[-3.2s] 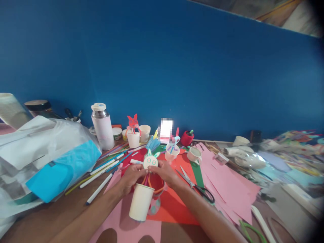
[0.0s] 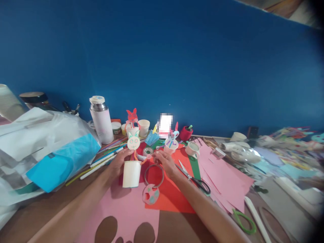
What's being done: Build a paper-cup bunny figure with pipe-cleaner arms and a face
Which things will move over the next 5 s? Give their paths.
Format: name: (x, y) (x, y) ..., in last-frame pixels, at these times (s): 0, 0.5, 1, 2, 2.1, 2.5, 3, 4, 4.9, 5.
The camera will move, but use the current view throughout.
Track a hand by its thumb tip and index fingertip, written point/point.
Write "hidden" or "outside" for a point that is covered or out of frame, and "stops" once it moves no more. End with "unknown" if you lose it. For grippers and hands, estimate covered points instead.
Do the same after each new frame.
paper-cup bunny figure with green ears: (132, 164) (132, 167) (134, 170) (133, 172) (133, 171) (131, 170) (121, 162) (110, 155) (101, 160) (101, 160)
round paper cutout with holes: (150, 194) (150, 194) (150, 199) (156, 190) (156, 189) (157, 193) (155, 196) stops
left hand: (136, 152)/(136, 154) (135, 153)/(137, 157) (136, 157)/(138, 161) (136, 157)/(138, 163) (136, 157)/(138, 163) (134, 155)/(136, 161) (123, 148)/(126, 151) (112, 142)/(115, 144) (106, 145)/(109, 150) (106, 145)/(109, 150)
right hand: (156, 153)/(153, 158) (153, 183)/(153, 180) (157, 195)/(158, 192) (167, 187)/(163, 188) (167, 187)/(163, 188) (164, 192)/(159, 193) (162, 191)/(158, 190) (160, 187)/(159, 189) (160, 179)/(159, 182) (159, 178)/(159, 180)

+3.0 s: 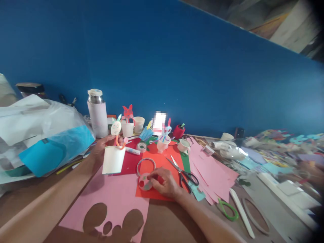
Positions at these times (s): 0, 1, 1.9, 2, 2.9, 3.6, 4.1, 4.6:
paper-cup bunny figure with green ears: (114, 151) (105, 143) (95, 147) (95, 147) (96, 148) (99, 150) (102, 152) hidden
left hand: (117, 138)/(120, 141) (107, 131)/(109, 133) (101, 134)/(104, 139) (101, 134)/(103, 139) (102, 136)/(105, 141) (106, 137)/(108, 143) (108, 138)/(110, 145) unknown
right hand: (152, 180)/(149, 179) (151, 177)/(150, 179) (151, 170)/(151, 173) (151, 169)/(150, 171) (128, 153)/(127, 155) (131, 156)/(130, 157) (138, 154)/(136, 153) (145, 186)/(144, 175)

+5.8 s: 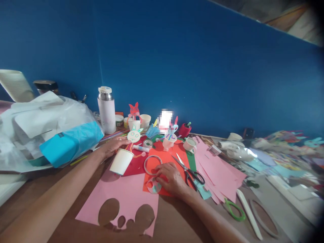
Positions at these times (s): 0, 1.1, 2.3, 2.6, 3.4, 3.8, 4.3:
paper-cup bunny figure with green ears: (125, 153) (122, 134) (138, 130) (139, 130) (143, 130) stops
round paper cutout with holes: (154, 185) (152, 182) (151, 182) (151, 181) (150, 175) (154, 169) (154, 177)
left hand: (132, 143)/(135, 142) (120, 125)/(122, 126) (137, 122)/(136, 126) (138, 123)/(137, 125) (142, 144)/(144, 139) (156, 165)/(156, 165) (156, 173)/(159, 166)
right hand: (158, 178)/(157, 178) (158, 176)/(157, 177) (157, 176)/(157, 176) (157, 176)/(157, 176) (158, 172)/(158, 174) (161, 167)/(160, 170) (170, 158)/(166, 156)

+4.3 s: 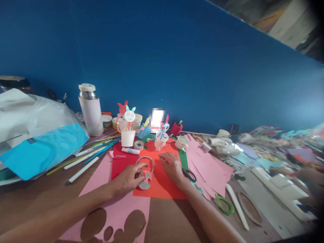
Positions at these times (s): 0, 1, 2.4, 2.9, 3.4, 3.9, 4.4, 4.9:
round paper cutout with holes: (145, 180) hidden (145, 187) stops
white glue stick: (131, 151) (131, 151) (134, 152) (136, 152) (139, 156) (140, 158) (141, 161) (141, 162)
right hand: (161, 159)/(158, 157) (159, 152)/(158, 150) (153, 162)/(152, 159) (151, 165)/(150, 162) (151, 166)/(150, 163) (151, 167)/(149, 163) (150, 167)/(148, 165) (150, 166)/(149, 173)

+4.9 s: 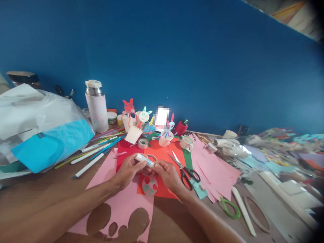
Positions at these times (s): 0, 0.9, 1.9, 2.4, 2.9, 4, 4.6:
white glue stick: (146, 161) (173, 151) stops
white marker pen: (89, 165) (89, 165) (89, 165) (89, 165) (89, 165) (87, 167) (160, 161)
dark marker cap: (74, 178) (74, 178) (74, 178) (74, 178) (74, 178) (77, 176) (146, 162)
left hand: (147, 162)/(148, 160) (147, 171)/(150, 173) (151, 186)/(149, 188) (150, 186)/(147, 187) (145, 170)/(142, 174) (110, 145)/(111, 145) (147, 161)/(145, 160)
right hand: (155, 165)/(153, 172) (179, 154)/(178, 152) (165, 158)/(164, 159) (163, 160)/(162, 162) (161, 163)/(160, 165) (162, 162)/(161, 164) (160, 164)/(159, 159)

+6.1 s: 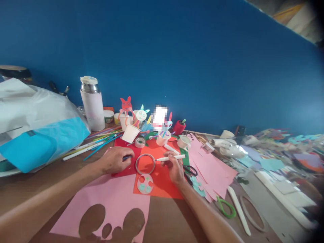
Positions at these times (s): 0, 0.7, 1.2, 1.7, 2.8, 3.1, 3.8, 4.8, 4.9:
white marker pen: (171, 158) (176, 158) (173, 160) (173, 160) (183, 159) (167, 165) stops
dark marker cap: (126, 158) (124, 157) (133, 163) (146, 180) (119, 147) (114, 143) (102, 131) (116, 142) (116, 143)
left hand: (130, 159)/(133, 161) (125, 160)/(126, 158) (136, 166)/(140, 166) (145, 179)/(153, 182) (121, 150)/(122, 151) unknown
right hand: (169, 155)/(165, 155) (167, 155)/(167, 155) (165, 157)/(165, 157) (164, 157)/(164, 158) (176, 151)/(174, 146) (164, 161)/(159, 158) (162, 161)/(158, 158) stops

